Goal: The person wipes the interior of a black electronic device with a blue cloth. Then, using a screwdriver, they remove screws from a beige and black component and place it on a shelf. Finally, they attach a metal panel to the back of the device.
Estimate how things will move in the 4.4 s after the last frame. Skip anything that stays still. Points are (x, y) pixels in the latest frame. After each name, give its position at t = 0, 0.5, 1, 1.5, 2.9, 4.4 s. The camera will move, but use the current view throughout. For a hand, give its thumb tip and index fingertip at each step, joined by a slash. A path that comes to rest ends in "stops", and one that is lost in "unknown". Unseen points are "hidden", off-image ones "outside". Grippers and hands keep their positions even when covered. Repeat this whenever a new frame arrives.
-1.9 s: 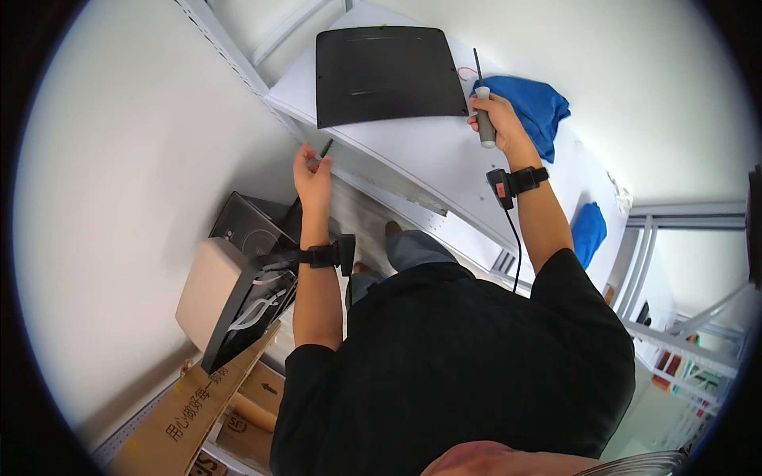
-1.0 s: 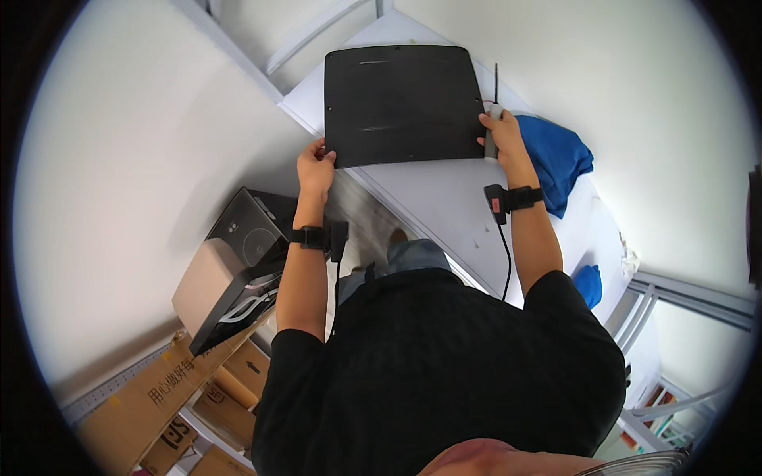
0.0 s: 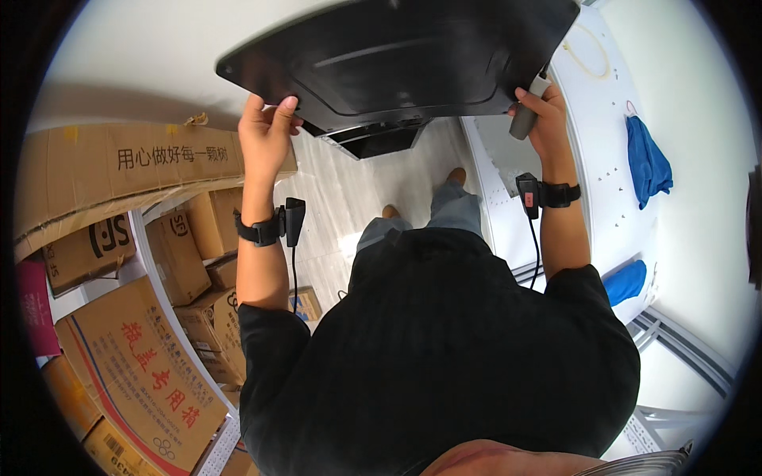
black metal panel: (405, 62) (372, 101) (376, 105) (377, 105) (382, 97) (364, 96)
gray-handled screwdriver: (536, 93) (481, 96) (475, 93) (477, 94) (465, 91) (439, 59)
left hand: (296, 95)/(288, 85) (299, 125)/(296, 123) (306, 125)/(302, 123) (308, 124)/(304, 123) (321, 99)/(312, 62) (311, 92)/(292, 69)
right hand: (522, 85)/(522, 74) (457, 94)/(466, 89) (451, 90)/(461, 87) (453, 90)/(463, 86) (446, 85)/(457, 81) (423, 63)/(438, 40)

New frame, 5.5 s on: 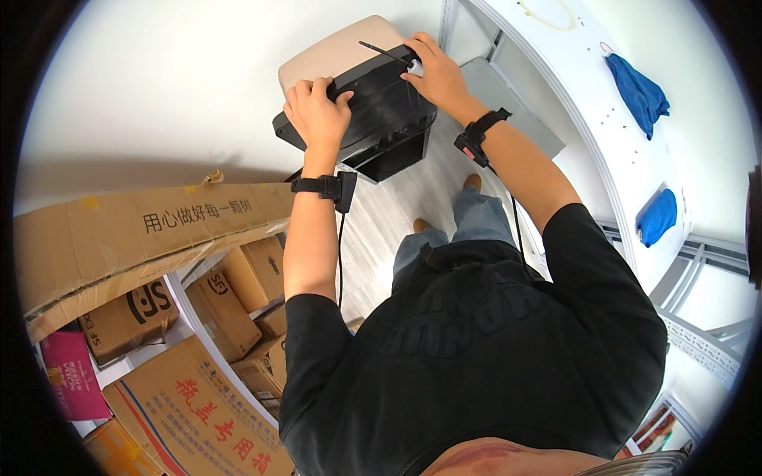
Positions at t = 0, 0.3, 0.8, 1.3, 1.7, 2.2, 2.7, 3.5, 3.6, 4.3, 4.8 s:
gray-handled screwdriver: (411, 65) (469, 80) (584, 132) (630, 180) (632, 180) (623, 145) (578, 129) (447, 165) (439, 166) (412, 149) (402, 143)
small screw: hidden hidden hidden (621, 126) (615, 124) (603, 95) (527, 90) (390, 129) (385, 130) (367, 92) (359, 87)
left hand: (347, 92)/(329, 82) (350, 96)/(329, 76) (478, 73)/(480, 61) (607, 127)/(611, 118) (612, 126)/(613, 123) (596, 88)/(597, 91) (518, 87)/(524, 88) (382, 127)/(390, 126) (378, 128)/(384, 127) (351, 110)/(347, 96) (352, 87)/(350, 72)
right hand: (406, 74)/(409, 43) (460, 87)/(466, 66) (584, 131)/(578, 121) (629, 190)/(628, 176) (633, 196)/(634, 181) (630, 168)/(629, 151) (594, 152)/(586, 134) (466, 191)/(463, 167) (460, 190)/(459, 165) (432, 171)/(429, 159) (421, 163)/(418, 152)

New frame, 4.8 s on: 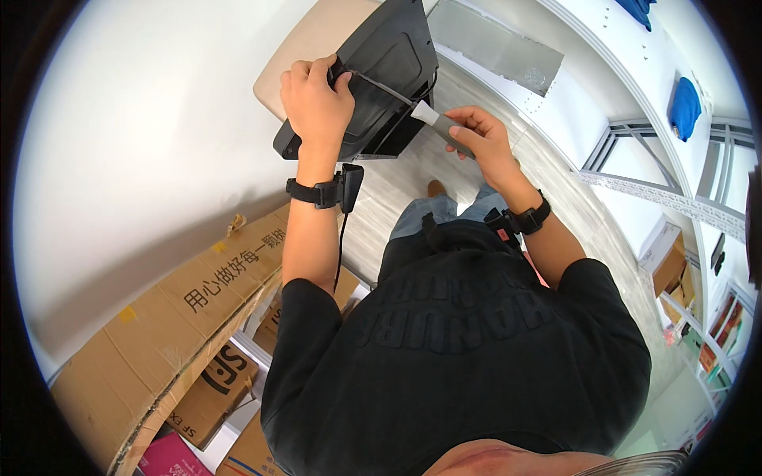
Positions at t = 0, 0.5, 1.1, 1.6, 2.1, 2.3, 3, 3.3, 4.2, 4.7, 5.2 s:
gray-handled screwdriver: (424, 113) (415, 106) (413, 102) (414, 104) (413, 102) (413, 104) (412, 106) (413, 107) (635, 121) (666, 115) (667, 102)
left hand: (343, 75)/(334, 60) (345, 75)/(333, 60) (346, 73)/(334, 59) (346, 73)/(334, 60) (347, 74)/(336, 60) (348, 74)/(337, 59) (348, 75)/(337, 60) (345, 76)/(334, 61) (609, 64)/(604, 59) (633, 48)/(629, 39) (634, 42)/(629, 41)
right hand: (453, 128)/(444, 116) (441, 137)/(442, 108) (451, 123)/(463, 93) (446, 127)/(464, 96) (454, 124)/(457, 106) (451, 124)/(452, 109) (456, 115)/(445, 131) (456, 116)/(445, 132) (647, 147)/(642, 137) (675, 138)/(671, 130) (677, 127)/(673, 118)

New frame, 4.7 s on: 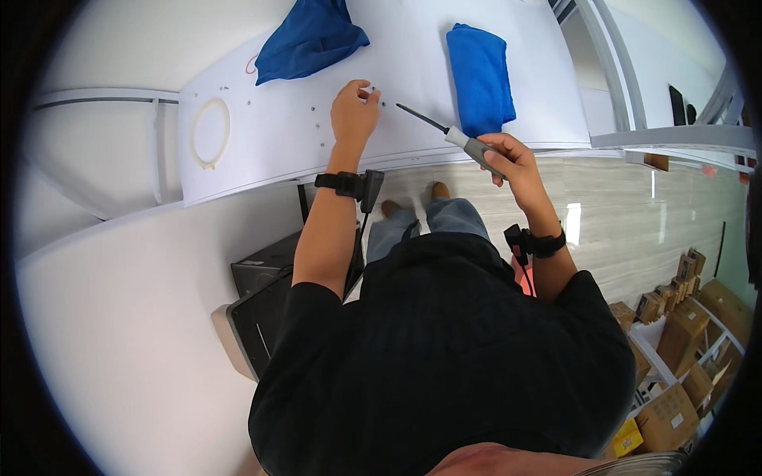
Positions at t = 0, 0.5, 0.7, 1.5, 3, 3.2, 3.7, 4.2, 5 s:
gray-handled screwdriver: (456, 137) (441, 128) (411, 132) (322, 229) (280, 306) (279, 304) (266, 312) stops
small screw: (373, 87) (363, 90) (332, 111) (270, 249) (235, 317) (234, 315) (228, 325) (228, 328) hidden
left hand: (376, 92)/(366, 84) (366, 90)/(365, 93) (323, 109)/(334, 109) (269, 246)/(275, 241) (240, 304)/(229, 298) stops
right hand: (486, 151)/(479, 141) (476, 141)/(466, 131) (450, 138)/(439, 129) (346, 216)/(339, 214) (297, 307)/(291, 299) (296, 306)/(291, 298) (291, 319)/(280, 302) (285, 318)/(278, 290) (287, 321)/(281, 296)

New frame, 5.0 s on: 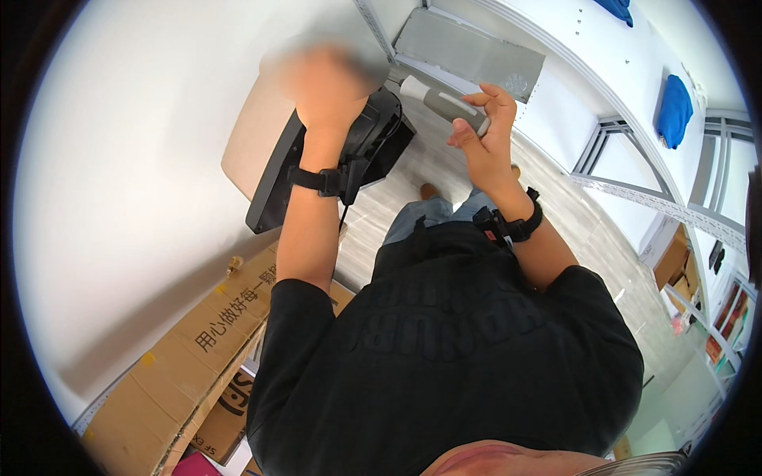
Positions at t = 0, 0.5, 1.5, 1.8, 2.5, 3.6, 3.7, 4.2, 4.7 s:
gray-handled screwdriver: (416, 89) (419, 90) (417, 94) (439, 102) (580, 94) (638, 110) (630, 100) (567, 77) (487, 115)
small screw: (626, 61) (626, 61) (626, 61) (626, 61) (626, 61) (622, 55) (612, 44) (513, 34) (432, 85)
left hand: (348, 67)/(342, 50) (348, 67)/(344, 48) (344, 69)/(341, 51) (343, 68)/(339, 49) (500, 32)/(502, 21) (609, 45)/(609, 52) (595, 34)/(597, 40) (494, 35)/(500, 38) (421, 88)/(428, 88)
right hand: (461, 116)/(474, 86) (457, 111)/(477, 86) (467, 107)/(451, 105) (494, 111)/(475, 111) (600, 135)/(586, 117) (649, 136)/(646, 125) (644, 125)/(639, 114) (593, 96)/(583, 82) (512, 128)/(497, 114)

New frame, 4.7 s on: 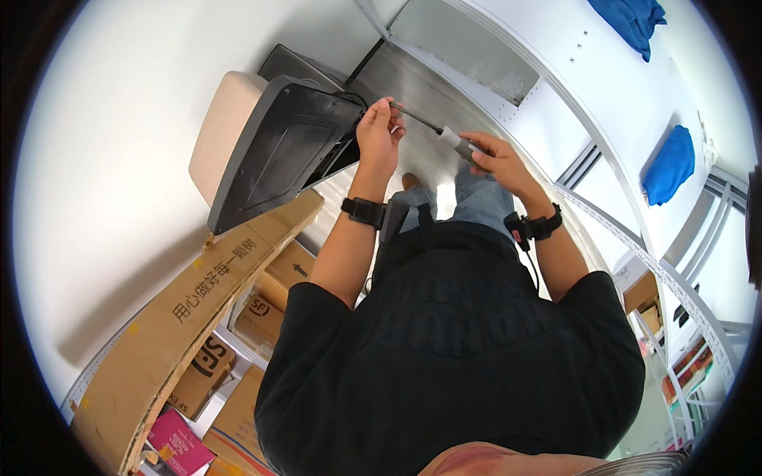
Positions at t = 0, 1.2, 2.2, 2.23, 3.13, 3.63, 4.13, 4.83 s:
gray-handled screwdriver: (449, 137) (398, 139) (381, 132) (381, 132) (380, 127) (380, 127) (378, 126) (396, 140)
small screw: (391, 104) (343, 105) (332, 98) (332, 98) (332, 98) (330, 97) (330, 98) hidden
left hand: (383, 102)/(391, 101) (372, 114)/(359, 104) (372, 119)/(360, 105) (372, 119)/(360, 105) (381, 119)/(362, 103) (381, 115)/(363, 104) (382, 112)/(363, 103) (376, 116)/(363, 103)
right hand: (472, 155)/(461, 137) (419, 155)/(409, 140) (398, 161)/(403, 132) (398, 160)/(404, 131) (408, 143)/(421, 126) (408, 145)/(424, 127) (409, 146)/(426, 127) (428, 159)/(422, 147)

